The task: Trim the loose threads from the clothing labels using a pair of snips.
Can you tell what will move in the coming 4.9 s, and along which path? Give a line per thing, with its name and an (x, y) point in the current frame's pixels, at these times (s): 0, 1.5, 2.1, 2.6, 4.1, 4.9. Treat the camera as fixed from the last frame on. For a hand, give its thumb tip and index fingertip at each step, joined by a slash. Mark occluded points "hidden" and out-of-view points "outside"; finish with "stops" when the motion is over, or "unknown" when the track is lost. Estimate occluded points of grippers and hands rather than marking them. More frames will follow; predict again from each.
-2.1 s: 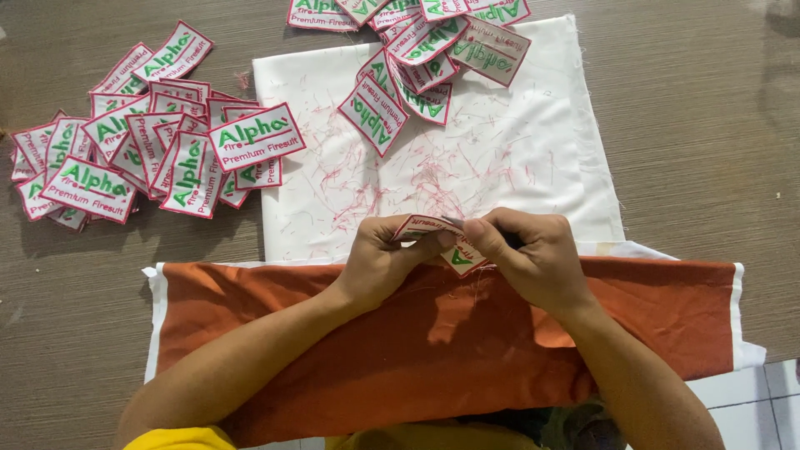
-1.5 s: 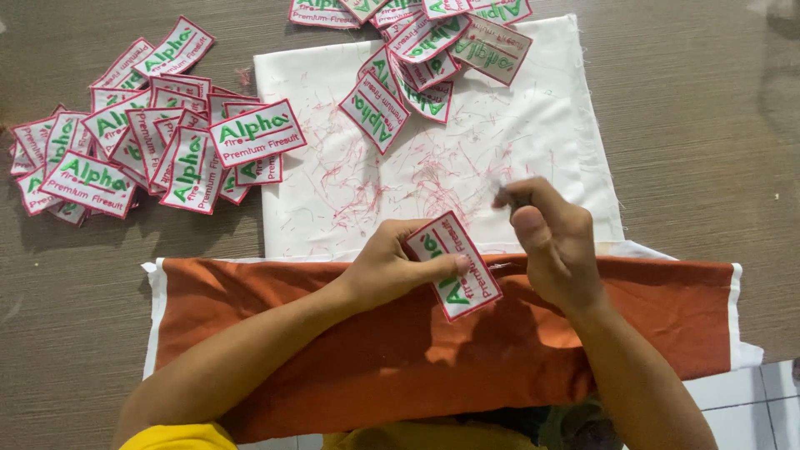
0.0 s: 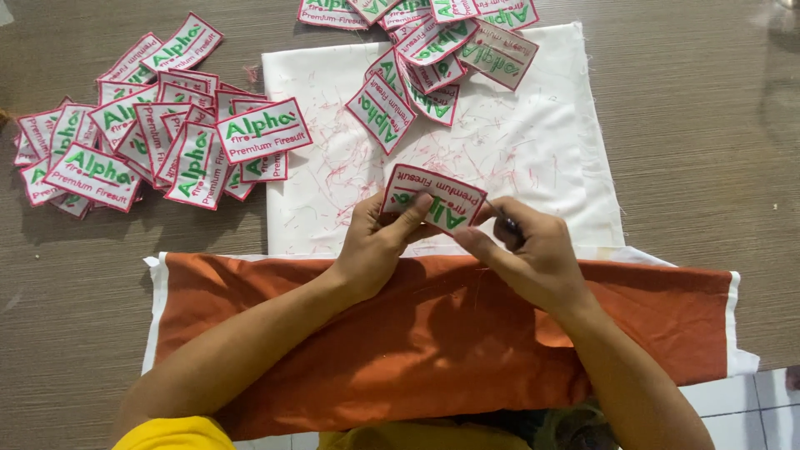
red-bordered Alpha clothing label: (434, 200) (425, 211) (421, 214) (425, 224) (427, 222) (425, 214)
dark thread snips: (506, 228) (513, 215) (499, 227) (501, 219) (524, 230) (522, 217)
left hand: (435, 197)/(442, 189) (432, 228)/(437, 194) (451, 227)/(451, 194) (451, 237)/(449, 203) (447, 237)/(447, 202) (439, 226)/(437, 195)
right hand: (462, 233)/(474, 225) (487, 214)/(504, 206) (475, 231)/(495, 217) (479, 223)/(498, 207) (487, 242)/(496, 223) (506, 224)/(515, 216)

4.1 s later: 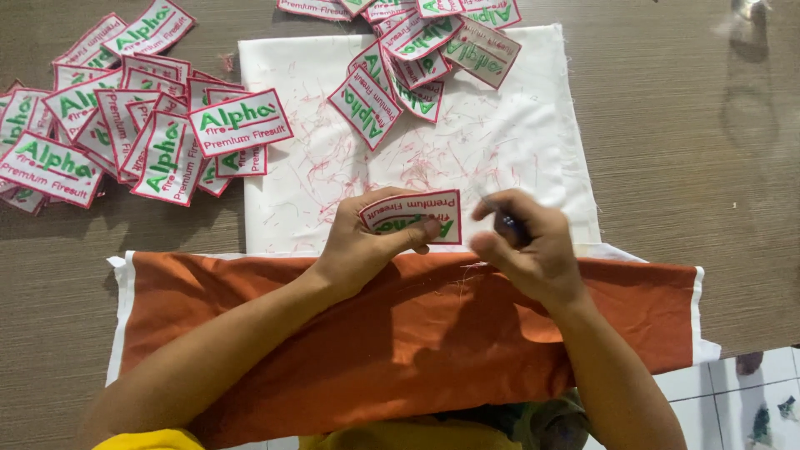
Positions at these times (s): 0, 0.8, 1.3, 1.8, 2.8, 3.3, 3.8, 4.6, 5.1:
red-bordered Alpha clothing label: (412, 217) (410, 210) (406, 211) (427, 233) (416, 218) (419, 215) (417, 216) (465, 193) (439, 208)
dark thread snips: (508, 226) (507, 213) (489, 226) (517, 223) (466, 210) (474, 202) (459, 202) (533, 185) (520, 189)
left hand: (432, 233)/(433, 197) (425, 222)/(422, 190) (422, 222)/(417, 191) (440, 248)/(440, 211) (437, 226)/(428, 201) (439, 223)/(426, 200) (444, 223)/(429, 203) (371, 167)/(383, 161) (421, 198)/(421, 185)
right hand: (472, 238)/(481, 219) (492, 220)/(500, 212) (469, 225)/(485, 221) (477, 206)/(476, 208) (476, 203)/(456, 234) (485, 197)/(461, 228) (476, 198)/(458, 230) (516, 186)/(506, 195) (498, 184)/(477, 194)

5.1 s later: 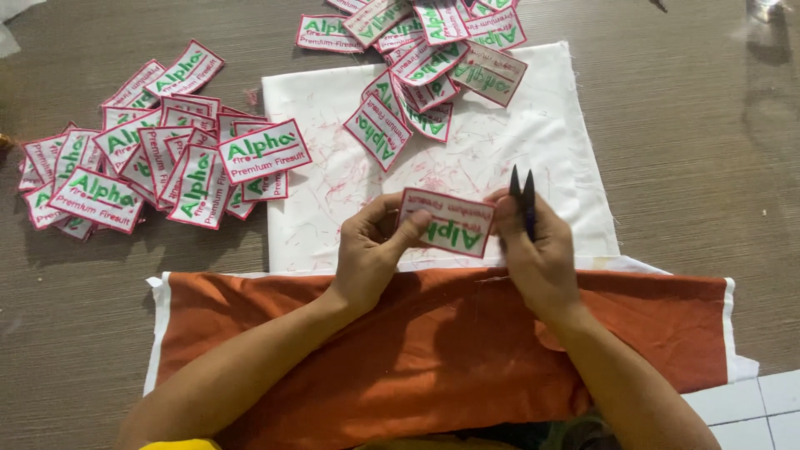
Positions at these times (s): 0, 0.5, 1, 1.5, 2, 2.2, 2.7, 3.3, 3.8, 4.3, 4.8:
red-bordered Alpha clothing label: (446, 222) (459, 252) (458, 254) (455, 261) (445, 247) (428, 255) (428, 278) (433, 267) (421, 248) (426, 243) (428, 239)
dark thread snips: (525, 202) (486, 234) (485, 237) (499, 242) (496, 246) (500, 241) (513, 249) (500, 224) (502, 254) stops
left hand: (429, 214)/(429, 201) (447, 234)/(451, 230) (449, 237)/(452, 232) (450, 233)/(445, 213) (447, 235)/(445, 213) (434, 228)/(437, 221) (442, 255)/(448, 249) (443, 239)/(446, 232) (435, 249)/(438, 242) (429, 246)/(438, 247) (427, 243)/(437, 245)
right hand: (502, 199)/(484, 208) (480, 226)/(465, 248) (478, 225)/(468, 254) (472, 246)/(472, 258) (470, 244)/(463, 253) (474, 233)/(465, 243) (482, 235)/(489, 260) (500, 220)/(492, 238) (483, 250)/(493, 261) (476, 251)/(494, 255) (473, 250)/(495, 257)

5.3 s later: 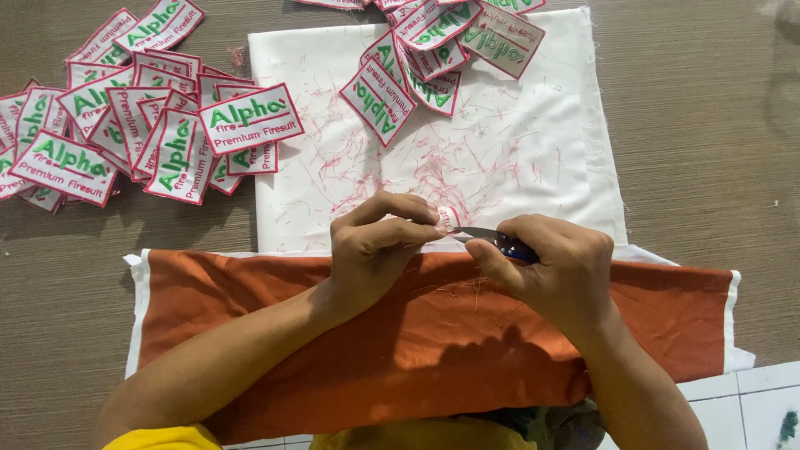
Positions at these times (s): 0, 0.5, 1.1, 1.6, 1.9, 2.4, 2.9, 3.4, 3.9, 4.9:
red-bordered Alpha clothing label: (432, 222) (434, 224) (431, 230) (439, 234) (440, 240) (460, 227) (459, 196) (447, 194) (445, 201) (459, 199)
dark thread snips: (498, 241) (496, 243) (497, 241) (498, 265) (554, 231) (515, 208) (561, 183) (520, 183) (500, 223) (512, 224)
left hand: (430, 227)/(443, 233) (433, 231)/(444, 233) (438, 230)/(444, 233) (446, 234)/(453, 237) (442, 231)/(427, 191) (403, 177)/(434, 178) (449, 221)/(448, 198) (444, 220)/(440, 193) (436, 222)/(437, 186) (454, 236)/(456, 207)
right hand: (474, 240)/(503, 237) (472, 241)/(501, 238) (471, 243)/(497, 234) (460, 257)/(465, 228) (508, 209)/(509, 202) (497, 200)/(489, 205) (541, 169)/(530, 181) (526, 189)/(504, 195) (475, 226)/(495, 208) (480, 211)/(473, 223)

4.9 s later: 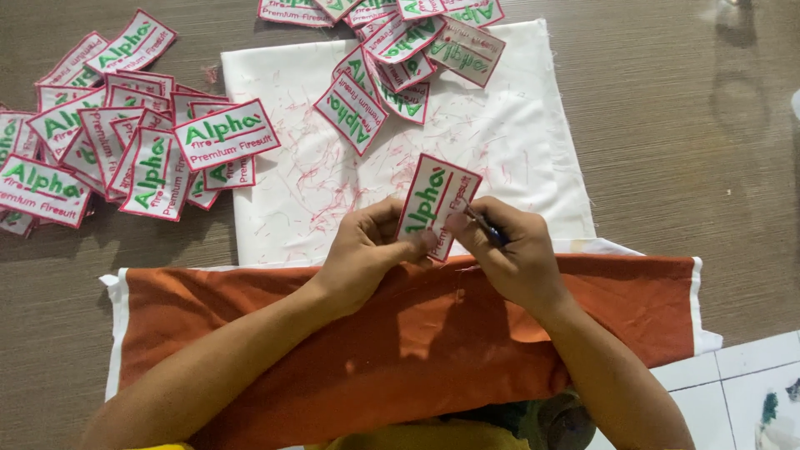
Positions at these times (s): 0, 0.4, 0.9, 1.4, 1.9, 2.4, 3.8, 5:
red-bordered Alpha clothing label: (438, 206) (421, 190) (429, 196) (424, 193) (417, 189) (424, 190) (435, 195) (445, 192)
dark thread snips: (489, 228) (474, 225) (473, 230) (480, 229) (460, 218) (455, 218) (470, 225) (486, 225)
left hand: (434, 242)/(435, 214) (419, 226)/(416, 197) (426, 226)/(425, 198) (425, 226)/(422, 198) (417, 217)/(419, 205) (422, 225)/(427, 204) (422, 224)/(428, 216) (419, 223)/(429, 200)
right hand: (458, 217)/(452, 229) (448, 230)/(474, 211) (450, 228)/(464, 222) (455, 225)/(468, 222) (442, 222)/(465, 198) (440, 221)/(462, 200) (446, 227)/(464, 214) (459, 222)/(476, 212)

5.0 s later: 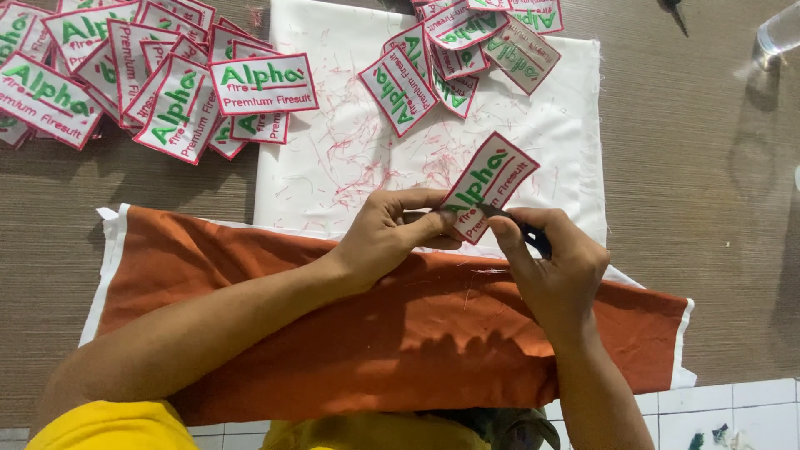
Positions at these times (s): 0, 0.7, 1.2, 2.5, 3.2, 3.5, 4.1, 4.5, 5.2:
red-bordered Alpha clothing label: (488, 188) (489, 194) (492, 201) (483, 226) (482, 230) (491, 230) (448, 137) (467, 180) (475, 191)
dark thread snips: (521, 228) (508, 230) (510, 236) (601, 210) (564, 213) (572, 214) (560, 188) (511, 213) (498, 214)
left hand: (455, 213)/(468, 192) (447, 218)/(461, 179) (447, 215)/(462, 182) (463, 214)/(472, 206) (467, 220)/(475, 211) (462, 242)/(474, 217) (424, 156)/(424, 128) (456, 204)/(452, 169) (458, 213)/(452, 158)
right hand: (495, 220)/(512, 213) (480, 231)/(509, 213) (485, 229)/(508, 221) (582, 195)/(537, 196) (530, 200)/(526, 204) (541, 202)/(531, 203) (575, 199)/(537, 194) (488, 220)/(509, 192) (483, 213)/(507, 198)

